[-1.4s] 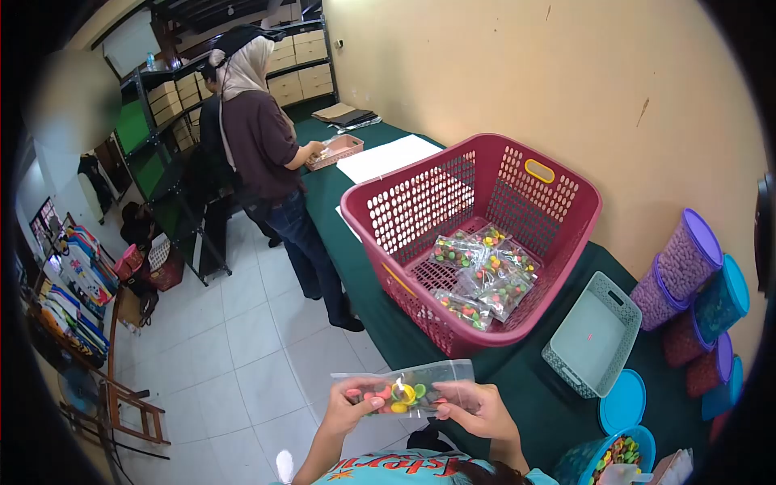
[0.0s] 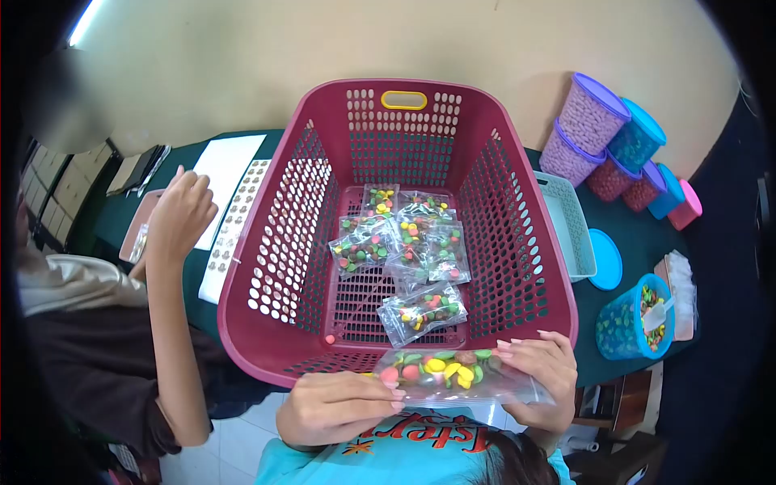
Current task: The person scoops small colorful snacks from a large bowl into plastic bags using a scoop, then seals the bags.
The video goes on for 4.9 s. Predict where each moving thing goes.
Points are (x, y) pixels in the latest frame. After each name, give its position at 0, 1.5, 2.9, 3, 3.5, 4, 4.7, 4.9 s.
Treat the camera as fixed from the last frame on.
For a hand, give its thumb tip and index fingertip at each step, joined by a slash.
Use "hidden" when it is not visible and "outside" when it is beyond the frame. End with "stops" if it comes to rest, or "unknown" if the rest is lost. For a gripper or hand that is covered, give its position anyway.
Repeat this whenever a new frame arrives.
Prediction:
clear plastic zip bag: hidden hidden hidden hidden (684, 327) (701, 333) (667, 398) (666, 404)
left hand: (387, 415)/(394, 404) outside (693, 355)/(692, 345) (695, 346)/(693, 335) (695, 343)/(690, 332) (706, 347)/(694, 330) (664, 404)/(655, 389) (662, 409)/(655, 388)
right hand: (490, 394)/(503, 359) outside/(606, 480) (693, 353)/(695, 345) (696, 341)/(698, 333) (690, 329)/(691, 324) (704, 341)/(702, 341) (670, 393)/(680, 375) (667, 394)/(677, 380)

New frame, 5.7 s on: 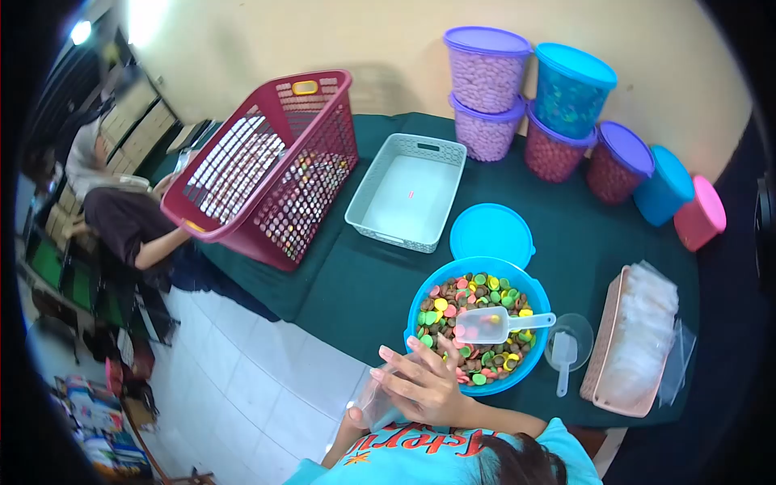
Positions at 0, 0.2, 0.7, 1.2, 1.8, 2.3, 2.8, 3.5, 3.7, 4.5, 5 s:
clear plastic zip bag: (377, 401) (361, 380) (342, 353) (368, 354) (403, 375) (416, 376) (403, 360) (365, 349) (369, 331) (370, 339) (374, 336)
left hand: (349, 433)/(402, 384) (334, 415)/(396, 370) (329, 332)/(377, 326) (335, 403)/(403, 327) (382, 417)/(421, 338) (392, 414)/(417, 362) (361, 392)/(392, 357) (354, 376)/(394, 334) (355, 359)/(388, 308) (376, 373)/(374, 298) unknown
right hand: (388, 388)/(374, 373) (385, 375)/(376, 368) (364, 390)/(354, 371) (368, 375)/(366, 364) (432, 406)/(428, 395) (458, 401)/(457, 391) (438, 385)/(439, 375) (372, 378)/(374, 364) (427, 357)/(435, 347) (541, 321)/(549, 304) (539, 307)/(568, 287)

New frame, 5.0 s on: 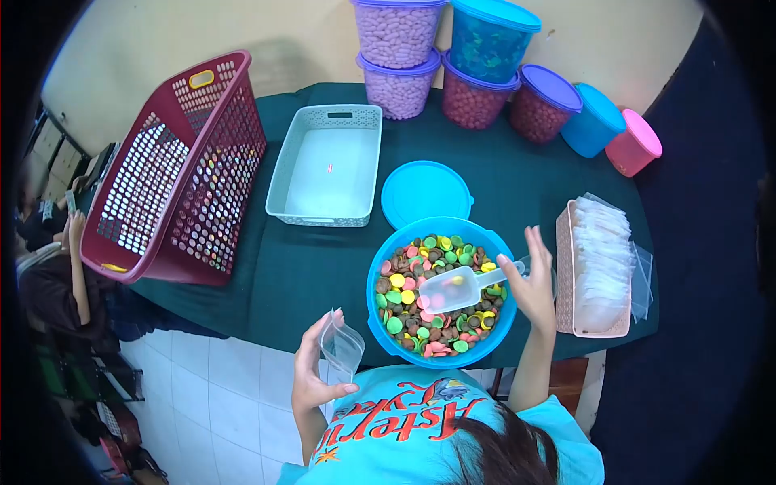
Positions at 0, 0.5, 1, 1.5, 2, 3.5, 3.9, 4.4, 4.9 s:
clear plastic zip bag: (339, 338) (341, 334) (343, 330) (338, 323) (352, 330) (354, 329) (359, 344) (362, 347) (345, 356)
large translucent plastic scoop: (462, 286) (478, 306) (510, 296) (501, 261) (483, 260) (486, 273) (481, 268) (475, 265) (468, 281)
right hand: (504, 259)/(528, 232) (495, 319)/(493, 305) (500, 298)/(515, 279) (487, 265)/(497, 251) (474, 268)/(475, 251) (481, 267)/(497, 263) (478, 262)/(492, 255) (472, 257)/(491, 246) (467, 270)/(476, 262)

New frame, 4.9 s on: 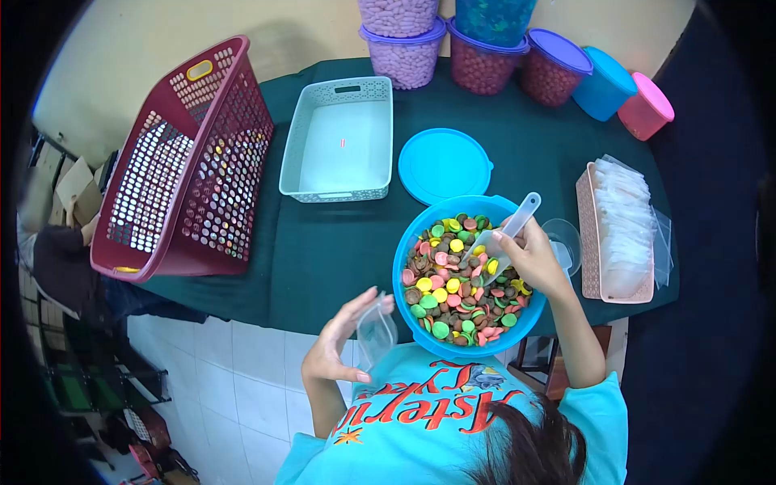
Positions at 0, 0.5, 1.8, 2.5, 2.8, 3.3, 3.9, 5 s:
clear plastic zip bag: (375, 335) (359, 313) (411, 310) (372, 316) (353, 320) (356, 308) (374, 310) (400, 317)
large translucent plastic scoop: (497, 246) (501, 255) (453, 267) (449, 243) (460, 220) (461, 239) (468, 241) (440, 273)
left hand: (372, 386)/(371, 289) (349, 364)/(366, 275) (437, 341)/(401, 265) (386, 363)/(355, 282) (348, 369)/(351, 281) (340, 356)/(355, 276) (376, 360)/(365, 278) (431, 349)/(392, 284)
right hand: (496, 235)/(504, 227) (506, 241)/(511, 238) (450, 266)/(459, 239) (461, 257)/(445, 241) (463, 223)/(457, 210) (463, 233)/(453, 224) (468, 229)/(465, 228) (445, 272)/(453, 245)

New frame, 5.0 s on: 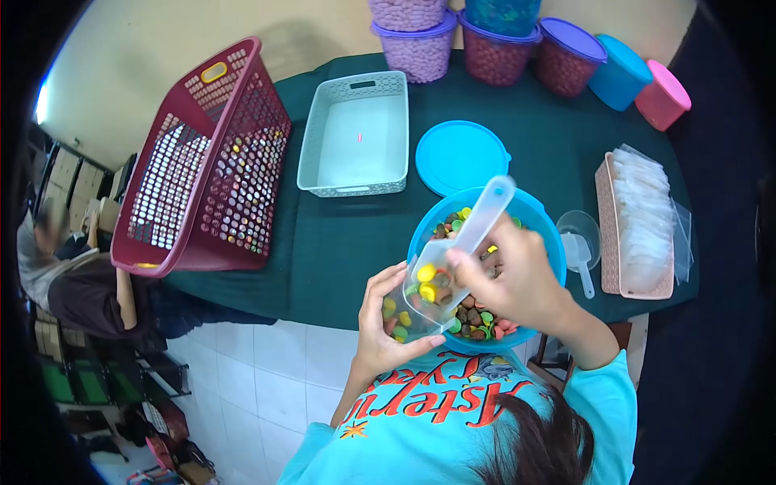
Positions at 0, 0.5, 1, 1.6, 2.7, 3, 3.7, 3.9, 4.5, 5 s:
clear plastic zip bag: (413, 308) (388, 274) (380, 274) (362, 307) (455, 314) (464, 317) (424, 308) (413, 304) (438, 302) (529, 329)
large translucent plastic scoop: (451, 262) (545, 266) (526, 249) (499, 244) (541, 188) (545, 189) (515, 216) (507, 257) (500, 234) (500, 234)
left hand: (444, 341)/(406, 274) (402, 314)/(375, 236) (390, 313)/(366, 242) (369, 343)/(336, 278) (428, 250)/(496, 260) (441, 253)/(501, 265) (363, 272)/(417, 252) (348, 281)/(381, 256) (389, 278)/(410, 264) (408, 271)/(427, 251)
right hand: (456, 261)/(465, 234) (547, 270)/(562, 242) (534, 243)/(540, 234) (504, 231)/(505, 224) (565, 147)/(551, 151) (568, 153)/(555, 153) (521, 186)/(513, 182) (503, 235)/(502, 232) (460, 285)/(447, 270) (549, 273)/(536, 285)

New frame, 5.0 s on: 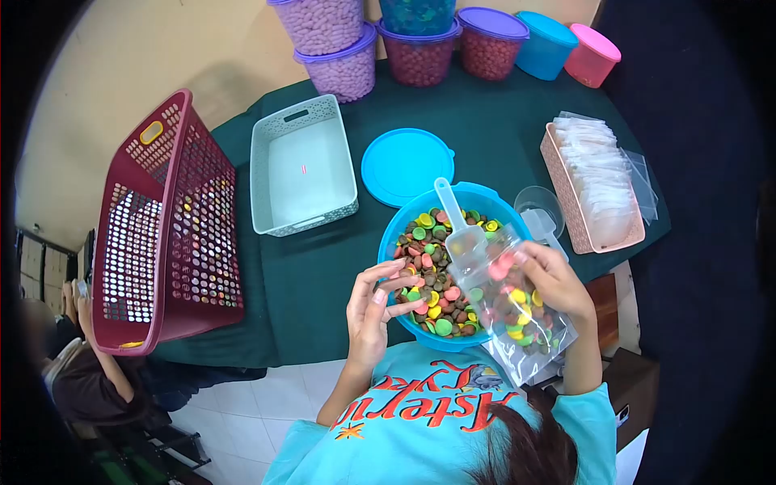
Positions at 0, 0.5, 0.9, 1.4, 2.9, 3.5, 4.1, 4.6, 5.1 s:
clear plastic zip bag: (514, 312) (514, 296) (494, 257) (446, 303) (333, 385) (389, 401) (351, 439) (271, 438) (229, 426)
left hand: (382, 290)/(395, 265) (386, 291)/(393, 269) (397, 295)/(399, 267) (402, 313)/(406, 292) (310, 371)/(317, 373) (380, 399)/(384, 391) (339, 438)/(337, 430) (256, 435)/(258, 426) (219, 427)/(218, 420)
right hand: (518, 254)/(509, 269) (506, 251)/(501, 258) (506, 205)/(492, 211) (478, 268)/(446, 262) (341, 364)/(344, 362) (398, 387)/(396, 382) (351, 420)/(341, 417) (277, 427)/(266, 426) (233, 409)/(227, 409)

